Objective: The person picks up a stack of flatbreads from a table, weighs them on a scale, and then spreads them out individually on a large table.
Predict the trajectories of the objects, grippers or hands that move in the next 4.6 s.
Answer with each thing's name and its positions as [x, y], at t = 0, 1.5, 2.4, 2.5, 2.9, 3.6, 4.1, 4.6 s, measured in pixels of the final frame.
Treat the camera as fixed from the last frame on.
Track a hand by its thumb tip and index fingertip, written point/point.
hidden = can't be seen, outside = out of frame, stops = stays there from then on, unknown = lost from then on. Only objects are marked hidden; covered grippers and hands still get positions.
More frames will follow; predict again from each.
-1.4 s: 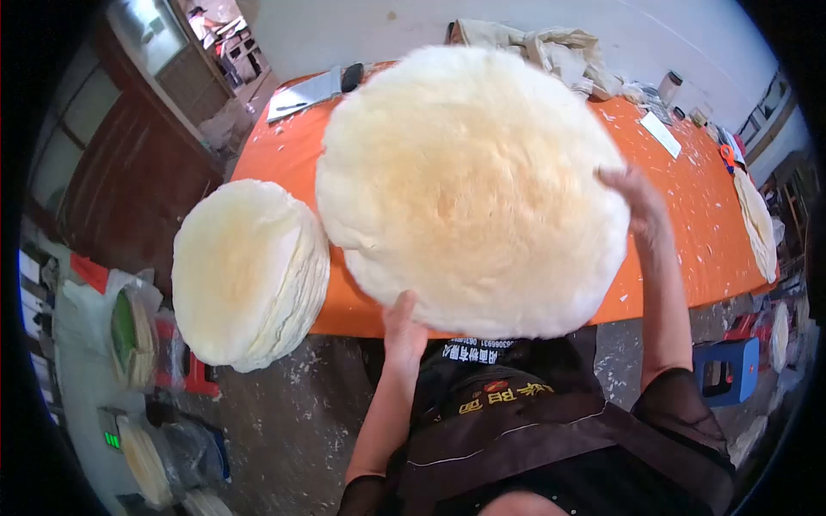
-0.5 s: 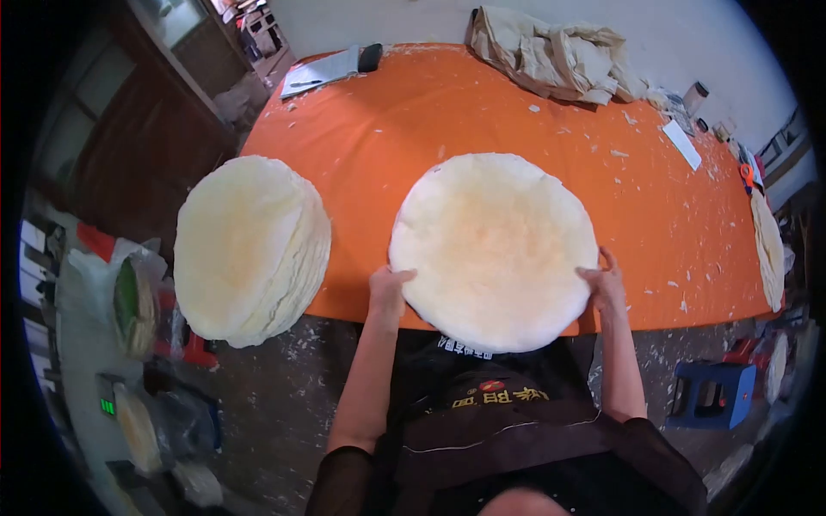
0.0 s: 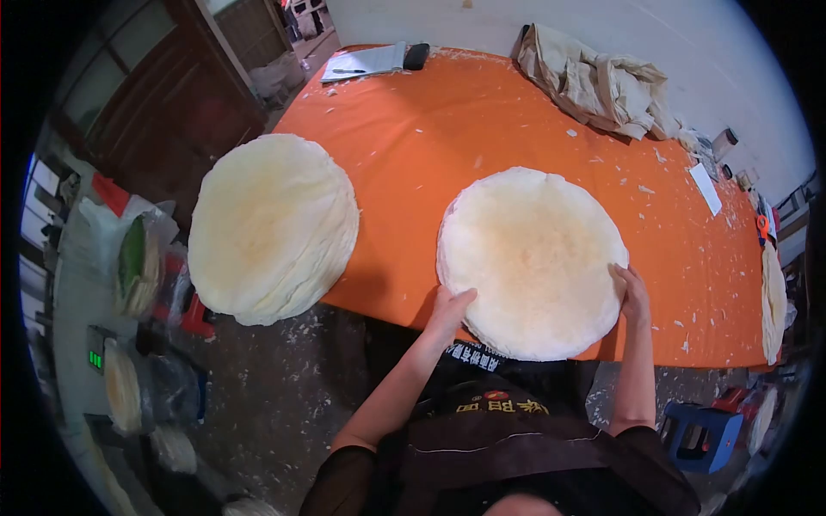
short stack of flatbreads: [532, 262] [316, 184] [250, 225] [253, 229] [258, 229] [276, 226] [275, 228] [258, 222]
tall stack of flatbreads: [272, 228] [272, 228] [364, 288] [371, 289] hidden hidden hidden hidden
left hand: [472, 292]/[467, 278] [232, 214]/[222, 188] [204, 276]/[204, 271] [205, 277]/[209, 275] [201, 284]/[216, 279] [231, 315]/[263, 303] [221, 302]/[237, 286] [208, 296]/[228, 281]
right hand: [615, 268]/[612, 259] [445, 170]/[448, 133] [319, 183]/[328, 172] [330, 175]/[332, 173] [347, 187]/[342, 192] [356, 169]/[353, 182] [374, 171]/[369, 183] [338, 232]/[325, 251]

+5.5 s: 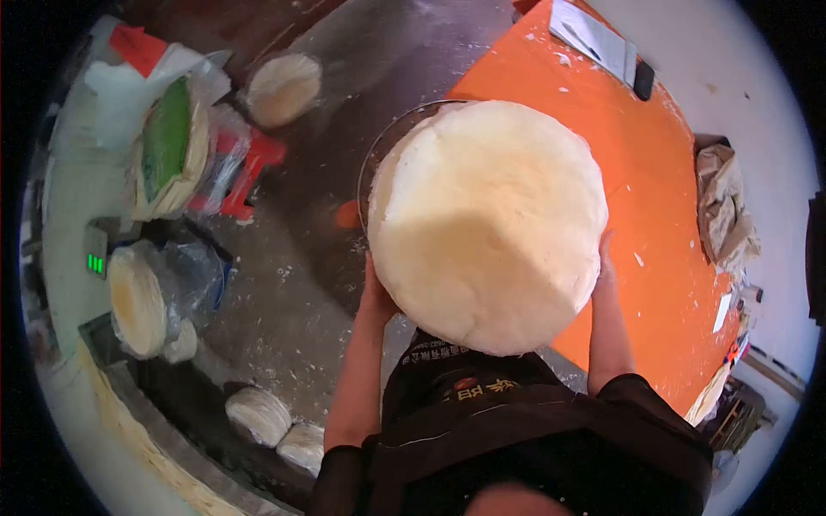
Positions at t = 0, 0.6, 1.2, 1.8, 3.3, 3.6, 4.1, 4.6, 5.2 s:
short stack of flatbreads: [490, 226] [486, 222] [483, 225] [451, 232] [96, 288] [102, 308] [121, 309] stops
left hand: [366, 253]/[402, 245] [356, 230]/[386, 225] [399, 237]/[388, 213] [375, 270]/[364, 239] [93, 336]/[98, 327] [98, 349]/[102, 340] [125, 342]/[125, 337] [122, 342]/[128, 335] [124, 348]/[126, 345]
right hand: [613, 230]/[575, 224] [590, 227]/[572, 224] [582, 226]/[554, 225] [544, 215]/[520, 206] [77, 249]/[84, 249] [88, 271]/[95, 269] [106, 279]/[115, 280] [111, 275]/[117, 275] [104, 269]/[114, 266]

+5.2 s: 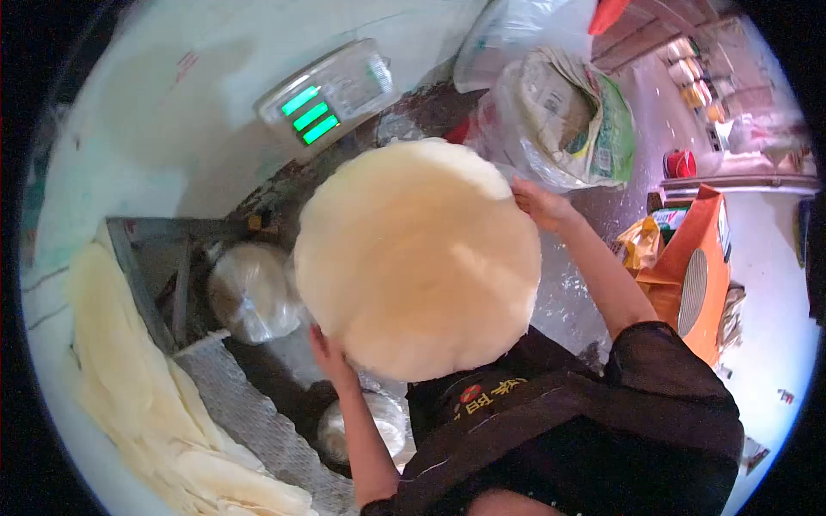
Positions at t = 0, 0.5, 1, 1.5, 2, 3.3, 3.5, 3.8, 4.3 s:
clear plastic bag: [422, 257] [488, 228] [496, 234] [309, 293] [306, 286] [265, 326] [259, 328] [330, 370] [398, 351]
green and white woven sack: [570, 119] [570, 119] [570, 119] [570, 119] [570, 119] [574, 109] [570, 123] [581, 121] [583, 175]
left hand: [337, 338]/[317, 327] [486, 377]/[477, 365] [549, 297]/[529, 275] [432, 388]/[422, 373] [314, 330]/[303, 320] [394, 367]/[393, 353] [420, 376]/[413, 366] [438, 364]/[428, 359] [455, 406]/[455, 404]
right hand: [516, 184]/[502, 188] [517, 214]/[515, 224] [537, 228]/[531, 238] [519, 204]/[524, 208] [451, 141]/[454, 137] [574, 154]/[567, 128] [596, 138]/[588, 112] [621, 128]/[627, 111] [700, 202]/[718, 163]

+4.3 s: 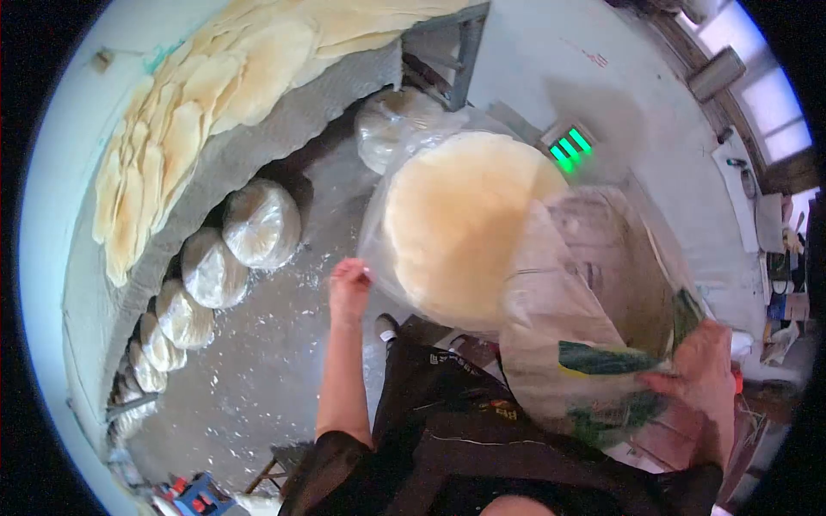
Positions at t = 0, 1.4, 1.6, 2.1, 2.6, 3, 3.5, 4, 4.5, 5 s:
green and white woven sack: [600, 316] hidden hidden hidden hidden [411, 190] stops
round flatbread: hidden [101, 202] [101, 202] [92, 201] [86, 227] [76, 252] [86, 267] [75, 251] [75, 251] hidden
round flatbread: hidden [118, 202] [118, 202] [118, 202] [104, 188] [90, 240] [103, 257] hidden hidden hidden
round flatbread: hidden [117, 239] [117, 239] [124, 236] [117, 255] [95, 284] [118, 297] [118, 297] [118, 297] hidden
round flatbread: hidden [106, 161] [106, 161] [106, 161] [106, 161] [106, 161] [105, 169] [99, 180] [94, 269] [76, 243]
round flatbread: hidden [136, 106] [136, 106] [136, 106] [136, 106] [136, 106] [136, 106] [136, 106] [130, 121] [115, 151]
left hand: [359, 261]/[360, 262] [158, 378]/[161, 373] [112, 334]/[114, 329] [107, 278]/[110, 279] [94, 276]/[100, 267] [74, 271]/[77, 266] [95, 291]/[89, 277] [87, 206]/[94, 202] [71, 297]/[70, 299] [96, 202]/[101, 195]
right hand: [645, 379]/[683, 364] [128, 229]/[129, 227] [103, 211]/[102, 210] [104, 197]/[104, 196] [97, 236]/[98, 232] [84, 229]/[87, 214] [108, 159]/[113, 157] [95, 197]/[98, 198] [118, 143]/[115, 141] [102, 175]/[101, 172]

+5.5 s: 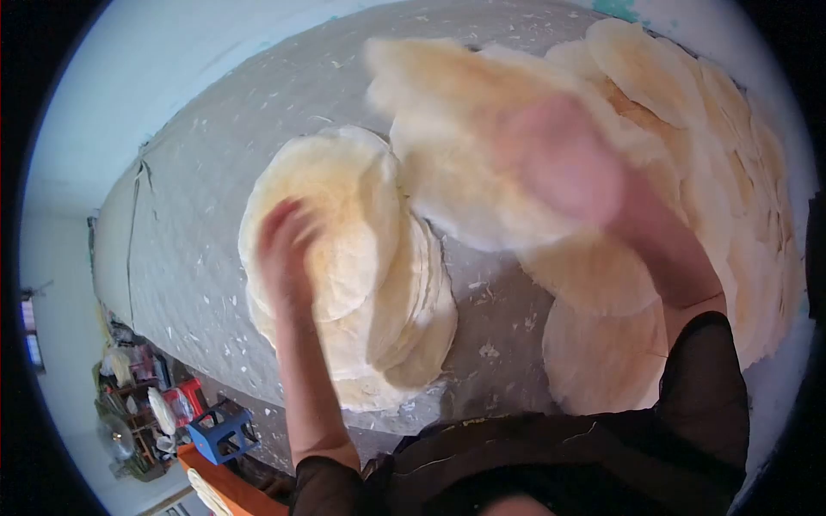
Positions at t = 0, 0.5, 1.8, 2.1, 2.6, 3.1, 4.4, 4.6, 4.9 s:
round flatbread: [458, 97] [498, 180] [383, 287] [401, 285] [382, 332] stops
round flatbread: [323, 219] [246, 316] [246, 316] [246, 316] [246, 316] [246, 316] hidden hidden hidden
round flatbread: hidden [527, 42] [602, 206] [601, 205] [602, 202] [572, 264] [660, 270] [730, 272] [682, 220]
round flatbread: hidden hidden hidden hidden hidden [505, 277] [538, 299] [543, 310] [547, 324]
left hand: [296, 221]/[292, 202] [430, 271]/[441, 271] [416, 340]/[383, 299] [426, 341]/[393, 300] [452, 370]/[448, 345] [527, 346]/[526, 313] [456, 335]/[459, 323] [447, 328]/[450, 310] [450, 328]/[461, 305]
right hand: [507, 163]/[497, 154] [553, 14]/[536, 7] [543, 302]/[555, 263] [558, 303]/[566, 276] [560, 281]/[563, 269] [538, 375]/[548, 365] [745, 280]/[736, 258] [807, 267]/[795, 249] [641, 313]/[636, 289]

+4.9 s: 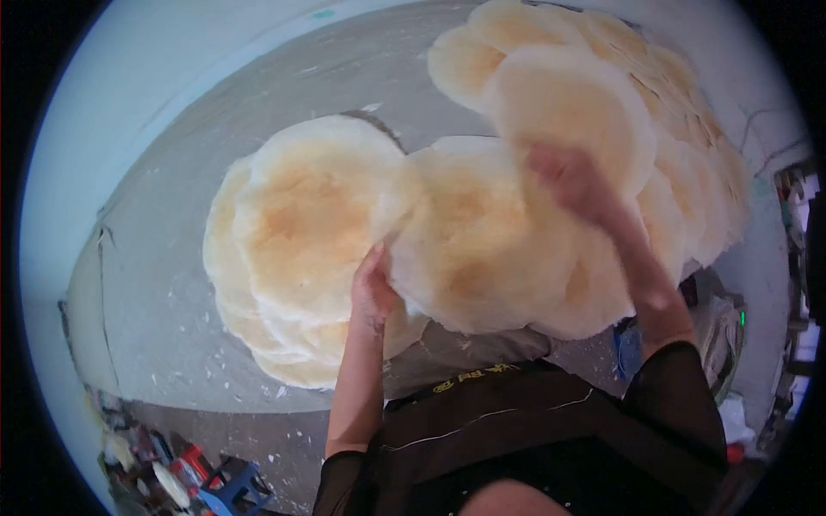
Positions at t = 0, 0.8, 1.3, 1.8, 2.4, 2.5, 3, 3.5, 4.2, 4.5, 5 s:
round flatbread: [568, 119] [287, 198] [285, 198] [285, 198] [285, 198] [285, 198] [285, 198] [285, 198] [285, 198] hidden hidden
round flatbread: [478, 236] [382, 231] [382, 231] [382, 231] [382, 231] [382, 231] [382, 231] [382, 231] [382, 231] hidden hidden
round flatbread: hidden [579, 235] [598, 239] [658, 199] [547, 273] [521, 284] [292, 279] [316, 217] [382, 189] stops
round flatbread: hidden hidden hidden [568, 249] [484, 201] [467, 184] [286, 177] [319, 158] hidden hidden hidden
round flatbread: [462, 64] [462, 64] [462, 64] [462, 64] [462, 64] [462, 64] [462, 64] [519, 68] [561, 84] [389, 178] [390, 166]
round flatbread: [519, 23] [519, 23] [519, 23] [519, 23] [519, 23] [519, 23] [519, 23] [519, 23] [519, 23] [524, 35] [486, 73]
left hand: [389, 252]/[394, 235] [236, 263]/[219, 259] [527, 270]/[527, 253] [508, 260]/[509, 254] [495, 257]/[495, 239] [478, 250]/[478, 224] [212, 292]/[197, 284] [375, 242]/[347, 206] [506, 139]/[488, 123] [304, 224]/[278, 214] [492, 122]/[470, 123]
right hand: [538, 173]/[526, 158] [522, 320]/[525, 283] [574, 299]/[575, 301] [716, 195]/[717, 199] [515, 316]/[515, 284] [538, 291]/[543, 263] [581, 258]/[583, 248] [565, 102]/[567, 106] [591, 126]/[590, 130] [547, 60]/[543, 51] [536, 114]/[527, 105]

